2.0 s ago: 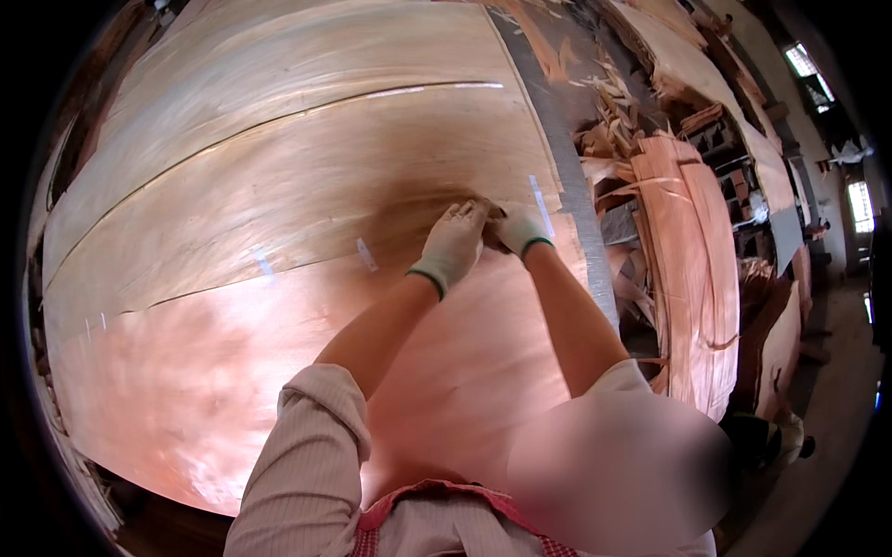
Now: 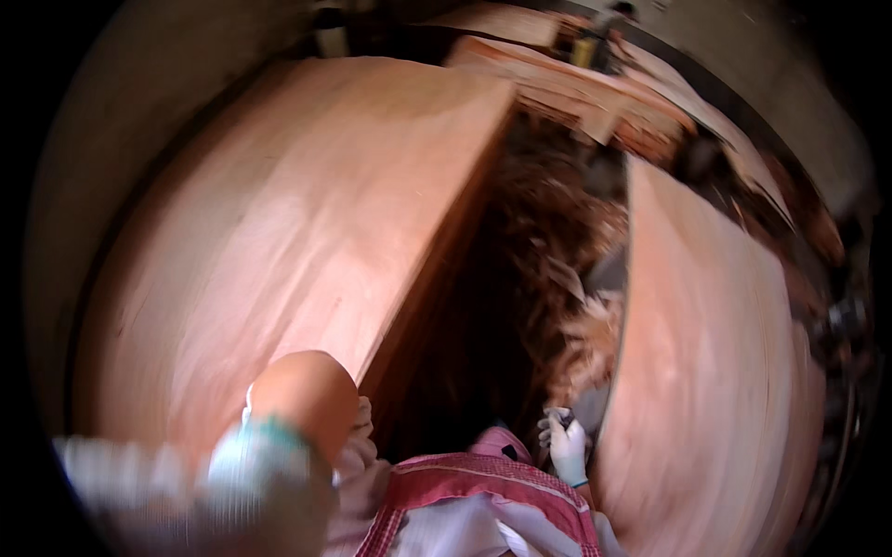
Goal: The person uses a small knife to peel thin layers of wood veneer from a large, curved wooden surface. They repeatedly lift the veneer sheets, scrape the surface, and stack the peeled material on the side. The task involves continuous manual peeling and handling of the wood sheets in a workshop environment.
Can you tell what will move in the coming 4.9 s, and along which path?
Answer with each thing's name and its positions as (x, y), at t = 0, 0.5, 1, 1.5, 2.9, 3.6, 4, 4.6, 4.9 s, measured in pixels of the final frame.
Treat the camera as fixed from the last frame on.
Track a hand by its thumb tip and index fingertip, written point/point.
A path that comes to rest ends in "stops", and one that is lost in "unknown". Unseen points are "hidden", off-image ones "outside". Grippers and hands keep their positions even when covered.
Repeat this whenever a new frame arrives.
small dark knife: (564, 416) (571, 238) (525, 169) (581, 142) (655, 208) (692, 214) (735, 229) (769, 269) (771, 267)
large taped veneer sheet: (704, 362) (704, 362) (704, 362) (704, 362) (704, 362) (704, 362) (765, 301) (782, 275) (783, 274)
small veneer edge strip: hidden hidden hidden hidden (781, 291) (781, 291) (785, 294) (797, 282) (790, 302)
right hand: (551, 416)/(546, 414) (559, 232)/(555, 236) (516, 171)/(514, 176) (575, 143)/(576, 146) (659, 211)/(669, 215) (692, 214)/(694, 219) (735, 229)/(737, 234) (778, 277)/(776, 277) (780, 274)/(778, 276)

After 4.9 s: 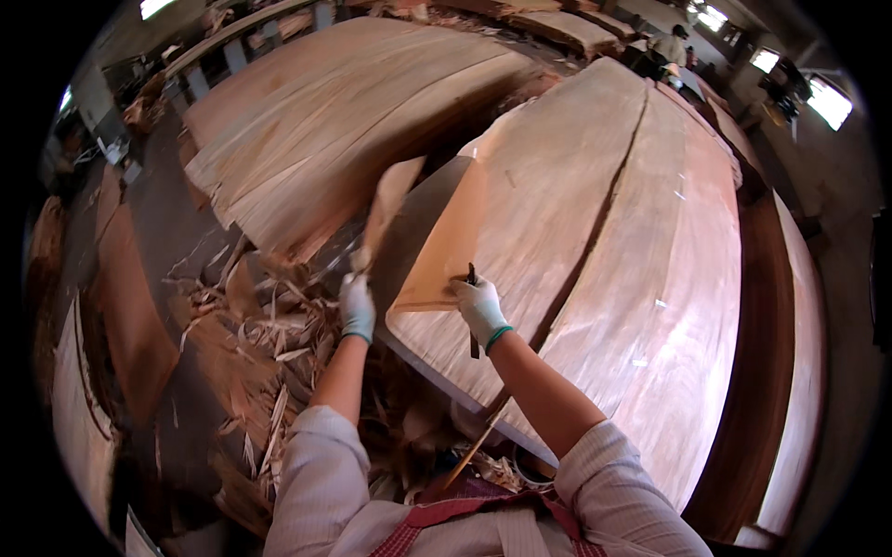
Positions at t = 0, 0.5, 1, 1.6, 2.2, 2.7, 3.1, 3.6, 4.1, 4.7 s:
small dark knife: (472, 309) (623, 348) (591, 408) (605, 428) (757, 517) (783, 530) (790, 521) (797, 511) (793, 516) (797, 524)
large taped veneer sheet: (606, 265) (641, 281) (650, 291) (701, 363) (782, 438) (804, 428) (802, 435) (807, 466) (813, 474) (812, 487)
long thin bamboo stick: (592, 244) (592, 244) (438, 416) (660, 307) (793, 414) (830, 426) (805, 490) (789, 510) (805, 471) (820, 462)
small veneer edge strip: (386, 212) (322, 317) hidden hidden hidden hidden hidden hidden hidden hidden
left hand: (357, 279)/(359, 277) (397, 430)/(392, 417) (449, 408)/(452, 416) (574, 485)/(567, 475) (675, 520)/(679, 515) (724, 470)/(727, 459) (749, 439)/(745, 431) (793, 475)/(791, 468) (797, 493)/(793, 487) (782, 500)/(780, 494)
right hand: (449, 276)/(445, 278) (606, 346)/(602, 347) (580, 407)/(574, 408) (605, 422)/(601, 424) (782, 492)/(780, 486) (804, 506)/(800, 504) (806, 502)/(805, 498) (796, 509)/(795, 511) (792, 514)/(791, 516) (803, 515)/(800, 516)

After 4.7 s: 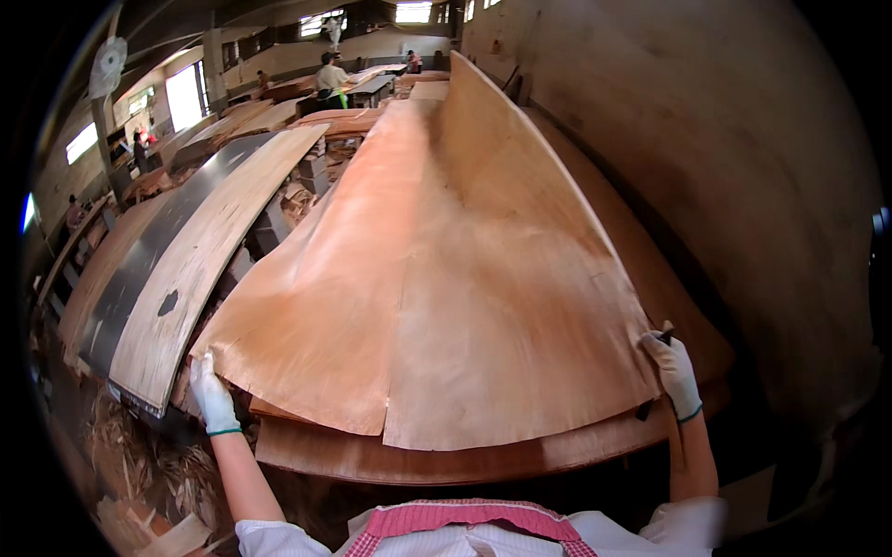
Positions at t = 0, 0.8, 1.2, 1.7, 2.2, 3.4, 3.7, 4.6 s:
small dark knife: (655, 373) (707, 370) (682, 313) (681, 331) (676, 335) (676, 396) (697, 400) hidden
large taped veneer sheet: (425, 272) (452, 281) (462, 251) (467, 254) (449, 284) (471, 284) (474, 261) (465, 262)
long thin bamboo stick: (592, 223) (704, 435) (665, 288) (668, 305) (661, 306) (666, 350) (689, 367) (626, 193)
left hand: (207, 352)/(211, 345) (229, 398)/(230, 384) (302, 369)/(304, 369) (289, 387)/(288, 383) (289, 396)/(294, 402) (306, 422)/(299, 417) (373, 422)/(357, 409) (378, 422)/(359, 409)
right hand: (648, 337)/(641, 347) (693, 367)/(691, 374) (674, 313)/(680, 314) (678, 332)/(684, 332) (671, 337)/(678, 332) (671, 400)/(684, 388) (696, 411)/(700, 412) (701, 305)/(708, 312)

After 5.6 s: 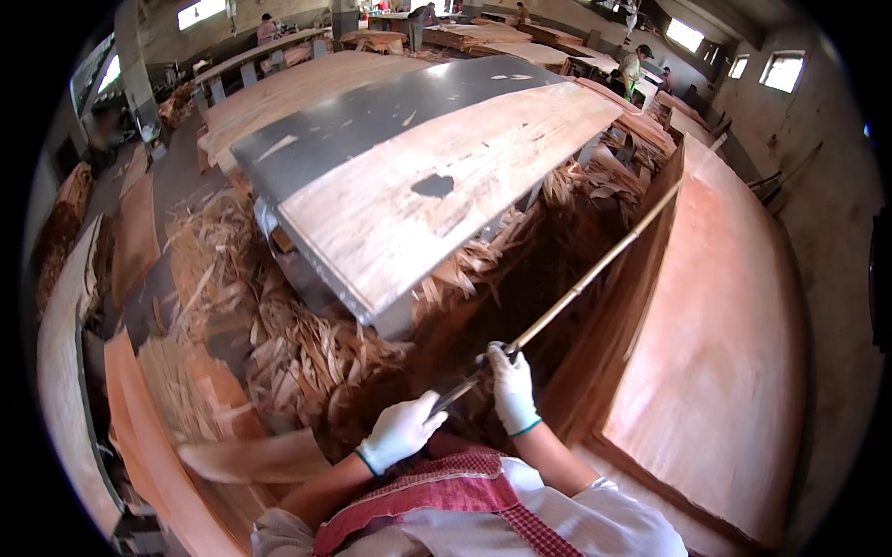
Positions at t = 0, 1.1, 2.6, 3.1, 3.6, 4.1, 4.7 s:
small dark knife: (496, 354) (331, 252) (626, 101) (576, 217) (464, 211) (576, 210) (566, 147)
long thin bamboo stick: (602, 265) (404, 116) stops
narrow cracked veneer sheet: (453, 174) (441, 189) (430, 173) (444, 151) (472, 166) stops
ragged torn veneer strip: (404, 265) (404, 265) (535, 178) (499, 256) (463, 242) (398, 207) (426, 208)
left hand: (445, 416)/(432, 409) (287, 231)/(289, 212) (311, 236)/(314, 231) (312, 234)/(315, 227) (402, 188)/(407, 190) (398, 122)/(395, 112) (501, 155)/(496, 150)
right hand: (494, 347)/(491, 348) (320, 270)/(333, 250) (610, 80)/(617, 83) (558, 207)/(553, 208) (459, 218)/(452, 200) (570, 208)/(571, 221) (568, 148)/(568, 152)

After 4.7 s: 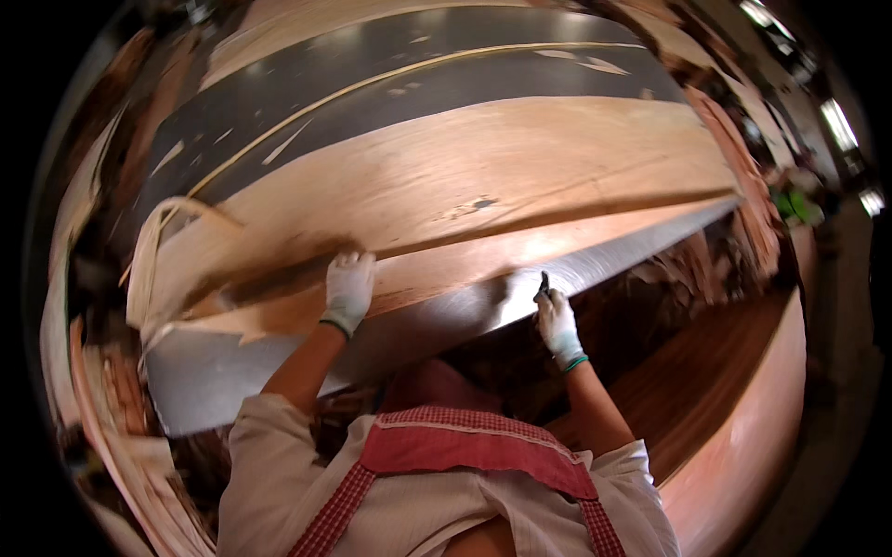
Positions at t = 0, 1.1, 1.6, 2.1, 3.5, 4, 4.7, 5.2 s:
small dark knife: (542, 290) (522, 224) (669, 280) (615, 221) (648, 248) (656, 206) (662, 141) (643, 169)
narrow cracked veneer sheet: (446, 188) (478, 208) (478, 208) (478, 208) (525, 173) (540, 159) (507, 137) (448, 143)
ragged torn veneer strip: (258, 313) (308, 325) (308, 325) (297, 318) hidden hidden hidden hidden
left hand: (373, 275)/(369, 261) (503, 253)/(496, 224) (501, 260)/(491, 236) (441, 296)/(442, 291) (404, 269)/(392, 258) (443, 232)/(416, 205) (408, 187)/(402, 189) (374, 202)/(365, 194)
right hand: (538, 299)/(540, 301) (530, 224)/(534, 222) (670, 284)/(673, 284) (621, 230)/(621, 218) (655, 238)/(650, 249) (674, 237)/(669, 242) (657, 128)/(653, 132) (626, 155)/(622, 161)

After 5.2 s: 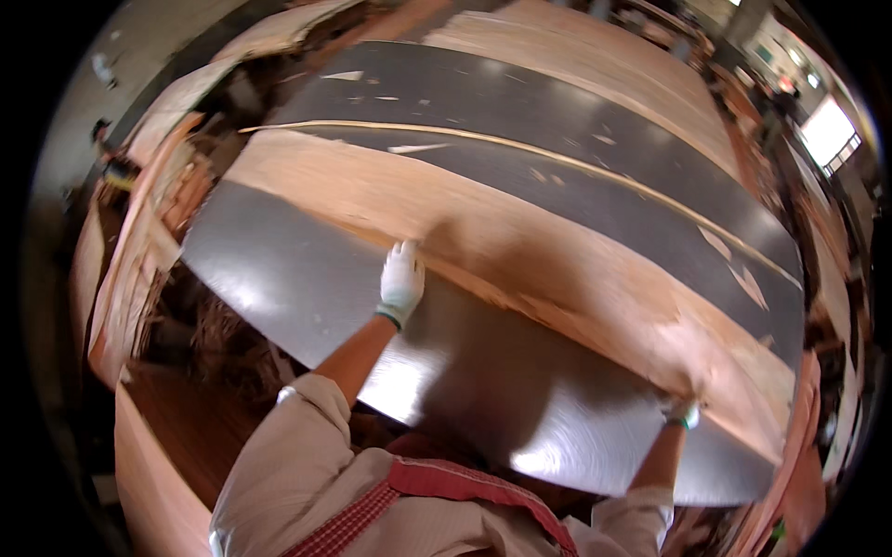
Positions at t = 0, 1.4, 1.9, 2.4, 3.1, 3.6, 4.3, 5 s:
small dark knife: (686, 404) hidden (171, 55) (113, 96) (92, 202) (121, 245) (208, 171) (242, 72)
long thin bamboo stick: (551, 155) (551, 155) (551, 155) (551, 155) (551, 155) (551, 155) (551, 155) (255, 51)
narrow cracked veneer sheet: (523, 258) (193, 236) (102, 230) (78, 235) (97, 253) (114, 235) (138, 188) hidden
right hand: (681, 380)/(674, 382) outside (152, 48)/(164, 44) (101, 93)/(105, 93) (88, 203)/(90, 206) (117, 253)/(119, 255) (209, 165)/(211, 170) (241, 71)/(238, 76)

